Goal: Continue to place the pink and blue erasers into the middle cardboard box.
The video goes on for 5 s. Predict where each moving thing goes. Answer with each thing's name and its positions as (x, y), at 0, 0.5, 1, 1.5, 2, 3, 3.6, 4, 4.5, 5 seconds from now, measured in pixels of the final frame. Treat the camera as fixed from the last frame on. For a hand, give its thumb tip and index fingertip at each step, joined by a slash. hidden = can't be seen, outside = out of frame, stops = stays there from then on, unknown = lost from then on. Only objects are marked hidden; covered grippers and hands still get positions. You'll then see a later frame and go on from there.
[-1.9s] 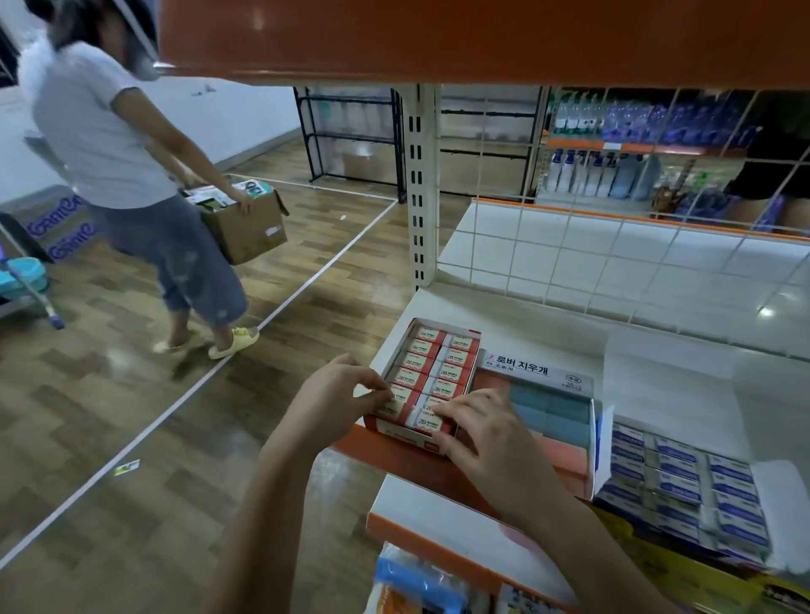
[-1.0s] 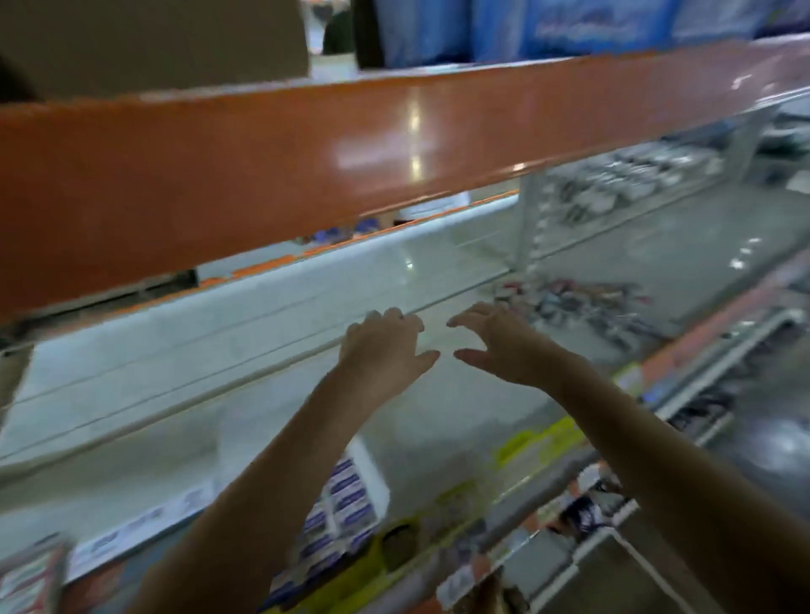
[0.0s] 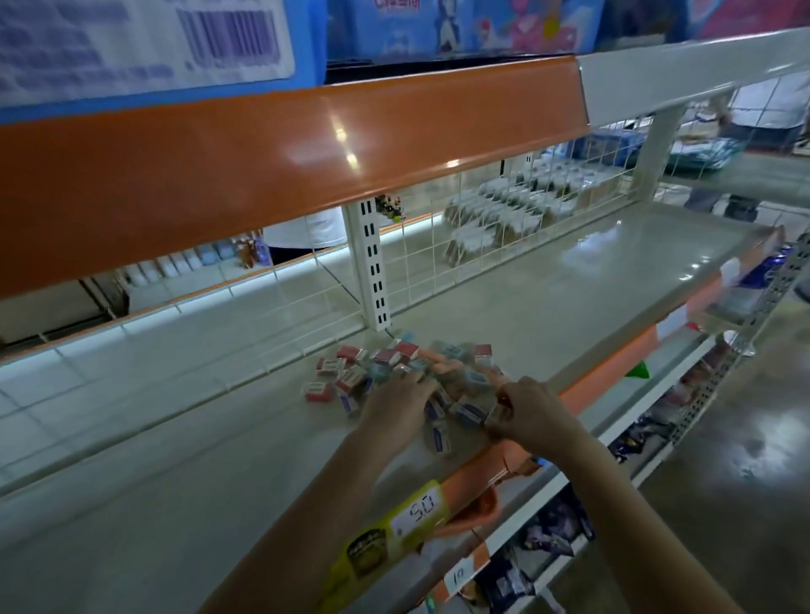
red and white wrapped eraser: (497, 413) (497, 403) (448, 401) (264, 467) outside outside outside outside stops
blue and white wrapped eraser: hidden (435, 411) (405, 413) (195, 500) outside outside outside outside hidden hidden
left hand: (420, 397)/(436, 379) (435, 406)/(434, 391) (407, 411)/(404, 392) (192, 509)/(187, 488) outside outside outside outside outside outside
right hand: (487, 414)/(494, 392) (477, 415)/(486, 381) (452, 415)/(447, 390) (267, 489)/(260, 459) outside outside outside outside outside outside

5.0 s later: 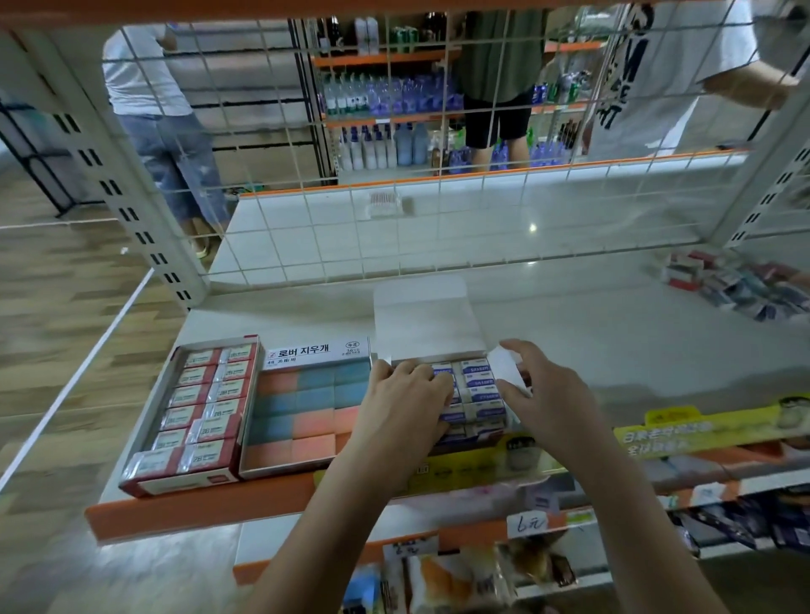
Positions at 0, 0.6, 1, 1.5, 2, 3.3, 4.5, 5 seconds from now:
plain blue eraser: hidden hidden hidden hidden outside (609, 336) (523, 365) (535, 368)
left hand: (459, 402)/(451, 382) (512, 341)/(505, 331) (775, 337)/(755, 324) outside outside (558, 363)/(554, 345) (483, 414)/(500, 389) (471, 420)/(495, 402)
right hand: (494, 373)/(499, 330) (568, 375)/(567, 336) (772, 354)/(762, 325) outside outside (590, 354)/(597, 326) (510, 382)/(513, 350) (522, 384)/(524, 353)

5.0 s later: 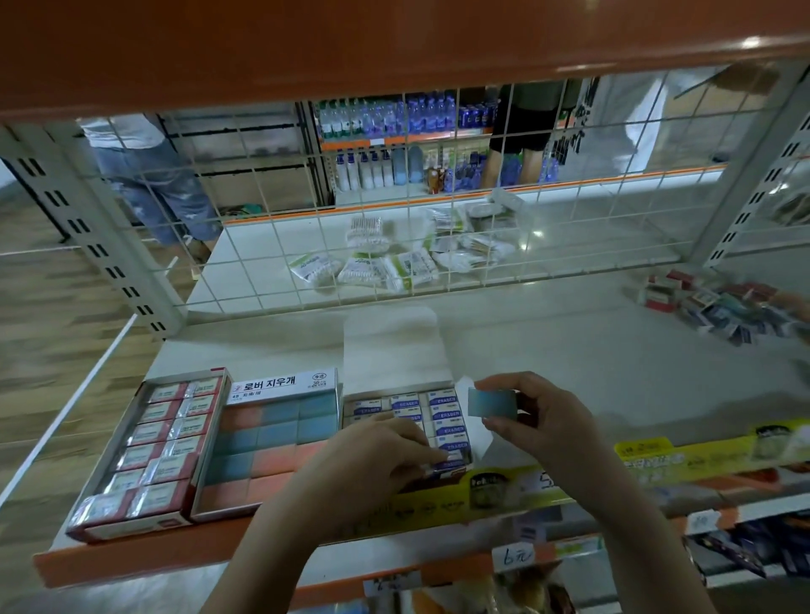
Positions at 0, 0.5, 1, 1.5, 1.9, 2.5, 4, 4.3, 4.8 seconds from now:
plain blue eraser: (492, 403) (487, 403) (475, 400) (315, 427) (305, 470) (308, 483) stops
left hand: (430, 456)/(458, 436) (439, 452)/(472, 440) (442, 444)/(469, 422) (280, 523)/(286, 487) (259, 523)/(263, 509) (252, 534)/(267, 519) (344, 371)/(345, 360) (561, 312)/(544, 297) outside/(794, 313)
right hand: (481, 419)/(479, 389) (476, 421)/(472, 390) (467, 417)/(461, 386) (306, 443)/(290, 410) (287, 471)/(282, 452) (304, 468)/(274, 466) (354, 380)/(342, 371) (570, 323)/(565, 306) outside

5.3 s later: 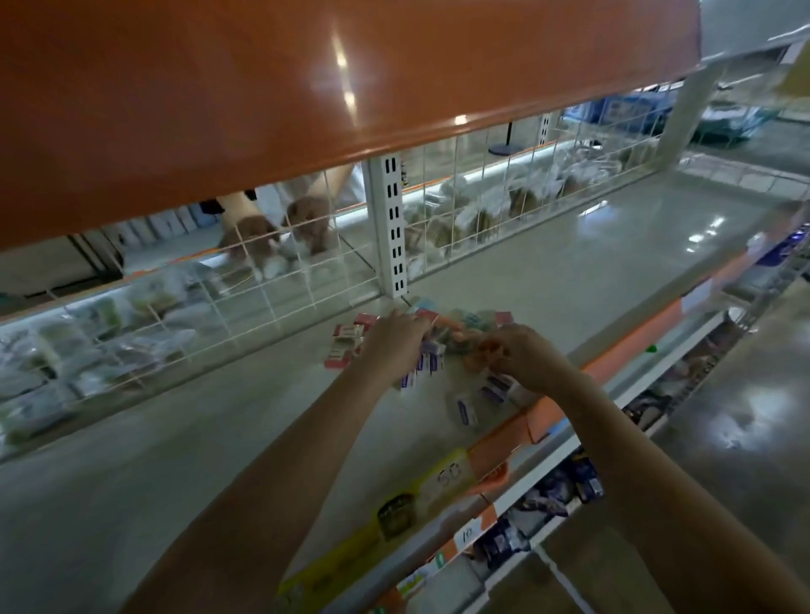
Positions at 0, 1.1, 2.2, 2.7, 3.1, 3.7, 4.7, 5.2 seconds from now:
plain pink eraser: (481, 356) (141, 483) outside outside outside outside hidden hidden
left hand: (423, 337)/(428, 327) (51, 605)/(43, 572) outside outside outside outside outside (329, 505)/(329, 458)
right hand: (487, 362)/(482, 352) (168, 464)/(137, 485) outside outside outside outside outside (358, 509)/(369, 461)

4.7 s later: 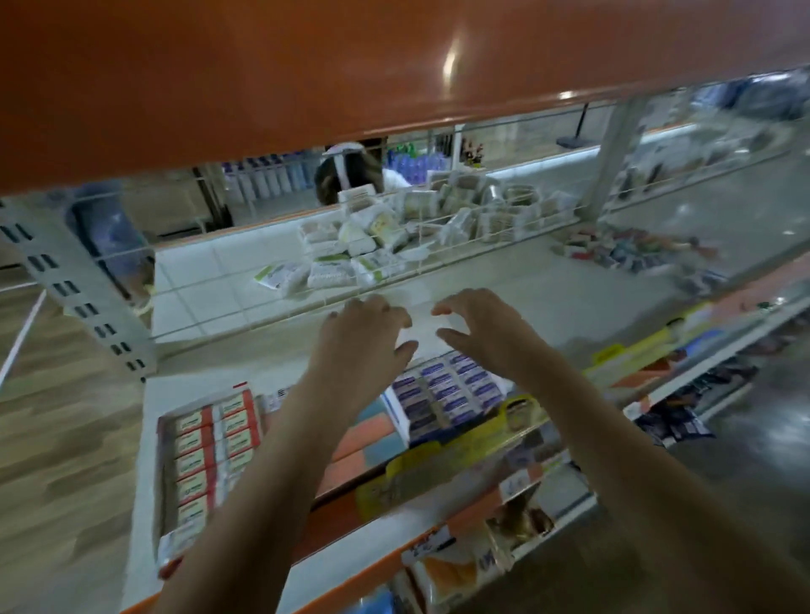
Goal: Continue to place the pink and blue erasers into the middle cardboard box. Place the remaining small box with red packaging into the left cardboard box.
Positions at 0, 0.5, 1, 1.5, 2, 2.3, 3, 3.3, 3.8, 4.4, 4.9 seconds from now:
blue and white wrapped eraser: hidden hidden hidden hidden (686, 266) (687, 289) (629, 416) (575, 491) (442, 424) (425, 413) hidden
plain pink eraser: hidden hidden hidden hidden (731, 248) (731, 264) (633, 386) (570, 450) (478, 374) (456, 379) (453, 378)
left hand: (419, 333)/(412, 312) (678, 293)/(658, 277) (677, 267)/(671, 253) (675, 264)/(649, 245) (706, 263)/(677, 249) (703, 287)/(678, 280) (630, 427)/(623, 397) (566, 501)/(591, 480) (462, 416)/(442, 401) (437, 435)/(422, 417) (431, 396)/(416, 378)
right hand: (435, 326)/(431, 304) (678, 308)/(670, 288) (749, 269)/(742, 258) (712, 244)/(723, 248) (732, 250)/(727, 246) (724, 264)/(730, 263) (622, 378)/(640, 386) (570, 443)/(564, 452) (477, 378)/(474, 377) (455, 379)/(448, 379) (450, 374)/(443, 378)

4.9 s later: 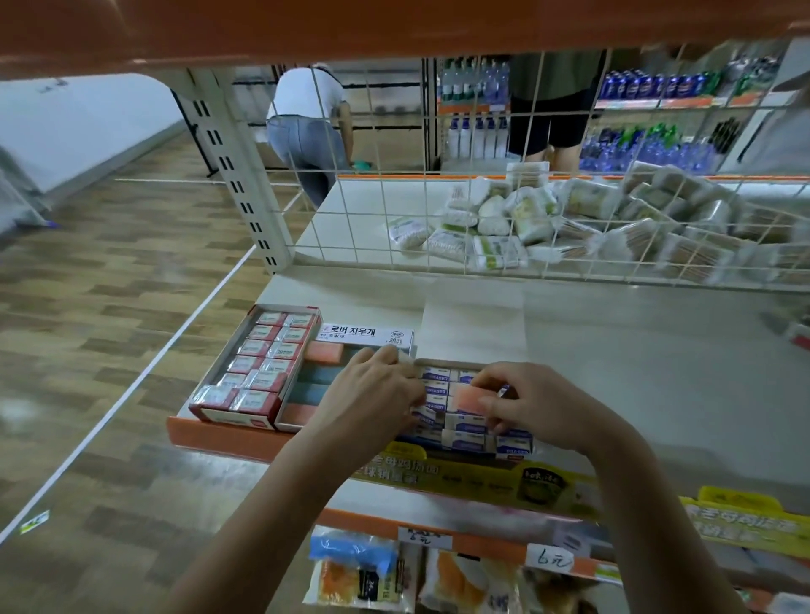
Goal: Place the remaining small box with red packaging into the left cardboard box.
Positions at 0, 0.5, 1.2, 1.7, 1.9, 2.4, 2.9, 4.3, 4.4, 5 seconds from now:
plain pink eraser: (475, 400) (474, 395) (447, 370) (337, 334) (339, 347) (332, 346) hidden hidden hidden (419, 357)
red and white wrapped eraser: hidden hidden hidden hidden hidden hidden hidden outside outside (666, 350)
blue and white wrapped eraser: hidden hidden hidden hidden hidden hidden hidden outside outside (749, 371)
left hand: (438, 404)/(441, 379) (442, 399)/(447, 380) (434, 425)/(431, 418) (341, 440)/(347, 442) (344, 420)/(362, 407) (344, 421)/(366, 406) (475, 298)/(486, 298) outside outside (664, 362)/(669, 328)
right hand: (474, 394)/(465, 394) (471, 393)/(464, 391) (448, 371)/(441, 369) (352, 332)/(351, 324) (363, 345)/(360, 335) (358, 338)/(355, 337) (492, 308)/(501, 282) outside outside (730, 382)/(731, 361)

